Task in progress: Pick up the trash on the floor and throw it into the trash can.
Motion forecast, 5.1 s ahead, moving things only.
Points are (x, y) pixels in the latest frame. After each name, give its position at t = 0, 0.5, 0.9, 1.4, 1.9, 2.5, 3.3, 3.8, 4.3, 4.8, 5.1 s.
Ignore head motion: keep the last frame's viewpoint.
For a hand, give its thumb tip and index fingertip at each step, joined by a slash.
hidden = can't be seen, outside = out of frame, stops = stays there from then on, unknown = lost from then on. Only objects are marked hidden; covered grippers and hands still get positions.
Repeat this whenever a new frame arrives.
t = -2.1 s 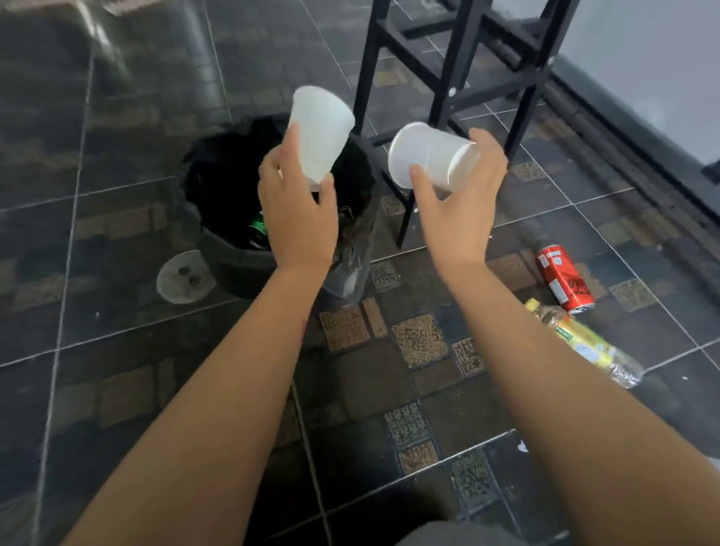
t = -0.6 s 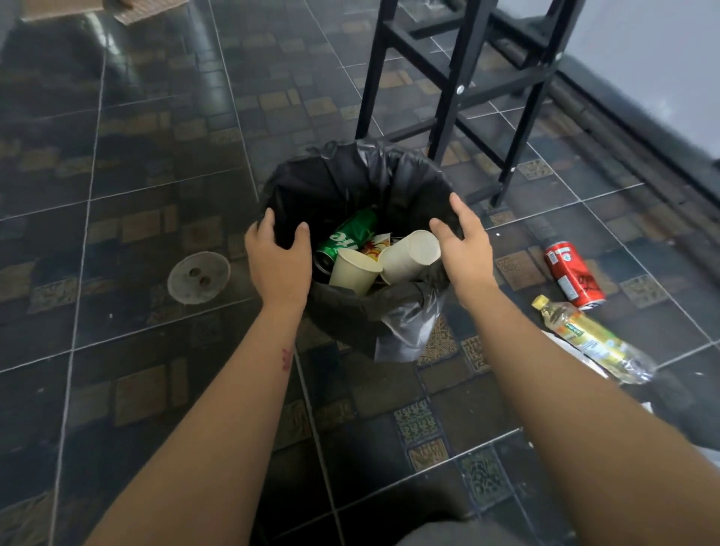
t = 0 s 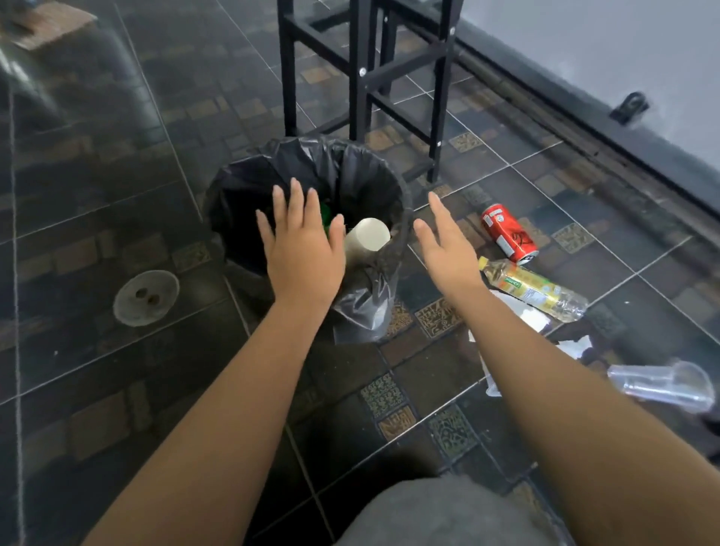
large white tissue: (520, 313) (520, 313) (520, 313) (520, 322) (524, 271) (332, 166) (317, 242) stops
small white tissue scrap: (575, 347) (575, 347) (575, 347) (570, 355) (546, 295) (380, 159) (373, 199) (370, 219) (370, 219) (370, 219) hidden
crumpled clear plastic cup: (491, 377) (491, 377) (491, 377) (491, 377) (491, 377) (491, 377) (491, 377) (491, 377) (490, 356) (478, 262) (441, 165)
yellow-capped plastic bottle: (534, 289) (534, 289) (534, 289) (534, 289) (534, 289) (534, 289) (534, 289) (534, 289) (519, 297) (514, 274) (496, 175)
left hand: (334, 215)/(306, 188) (510, 302)/(497, 266) (520, 333)/(510, 302) (495, 319)/(497, 312) (500, 270)/(506, 256) (300, 192)/(299, 146) (471, 247)/(471, 219) (523, 355)/(486, 317) (508, 349)/(461, 308) (490, 272)/(449, 223) (455, 178)/(385, 138)
right hand: (419, 219)/(432, 191) (537, 317)/(562, 298) (552, 357)/(578, 335) (581, 373)/(567, 352) (549, 297)/(539, 286) (392, 159)/(375, 148) (492, 248)/(508, 223) (534, 314)/(556, 280) (535, 324)/(551, 294) (511, 298)/(537, 288) (487, 212)/(524, 194)

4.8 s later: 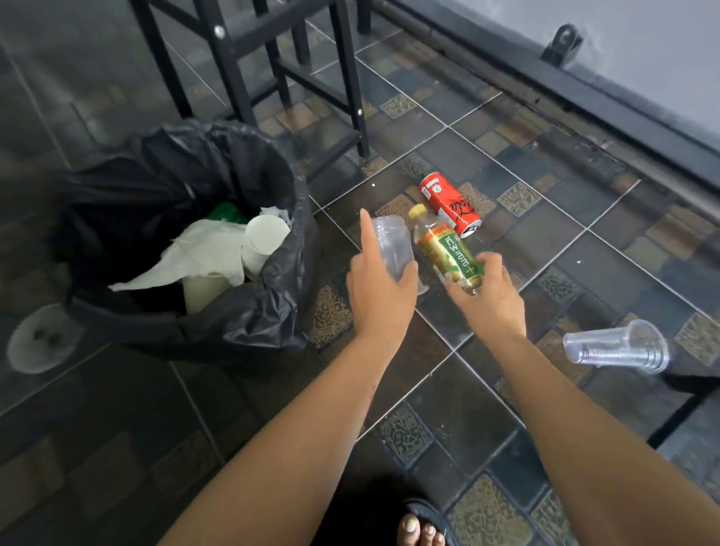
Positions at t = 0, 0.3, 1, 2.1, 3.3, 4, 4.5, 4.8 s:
crumpled clear plastic cup: (395, 250) (305, 143) (149, 199) hidden hidden hidden (156, 239) (156, 239)
yellow-capped plastic bottle: (449, 252) (388, 143) (211, 204) (244, 214) stops
red soda can: (450, 204) (450, 204) (450, 204) (450, 204) (447, 200) (431, 169) (214, 71) (126, 171)
ribbed clear plastic cup: (616, 346) (616, 346) (616, 346) (616, 346) (585, 292) (528, 216) (330, 99) (192, 148)
left hand: (413, 258)/(356, 208) (331, 155)/(228, 115) (158, 210)/(95, 175) (463, 257)/(448, 225) (462, 230)/(442, 196) (448, 197)/(418, 156) (254, 118)/(185, 57) (168, 198)/(103, 156)
right hand: (447, 280)/(475, 265) (389, 191)/(431, 162) (225, 194)/(234, 158) (548, 296)/(577, 280) (556, 321)/(554, 275) (515, 235)/(539, 180) (325, 125)/(339, 47) (199, 188)/(179, 115)

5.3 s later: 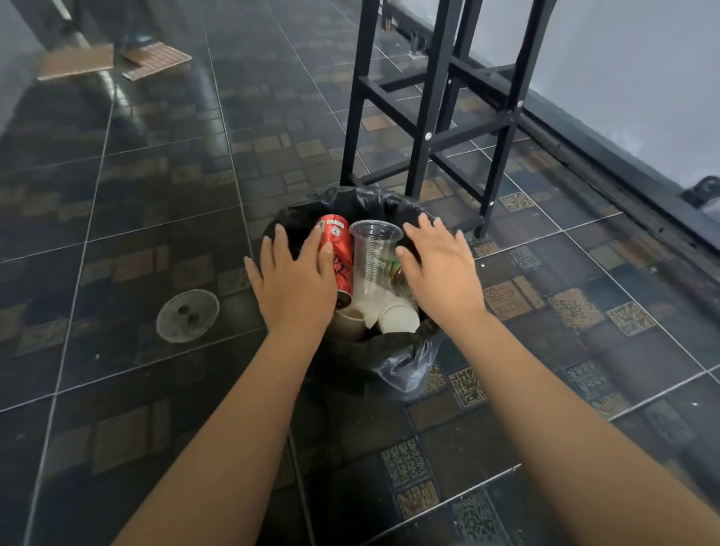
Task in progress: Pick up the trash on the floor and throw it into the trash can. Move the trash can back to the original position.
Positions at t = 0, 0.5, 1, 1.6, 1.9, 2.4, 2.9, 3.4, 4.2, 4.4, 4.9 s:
left hand: (323, 246)/(313, 225) (280, 248)/(283, 235) (291, 229)/(298, 217) unknown
right hand: (402, 245)/(407, 220) (432, 257)/(440, 225) (463, 260)/(464, 228) unknown

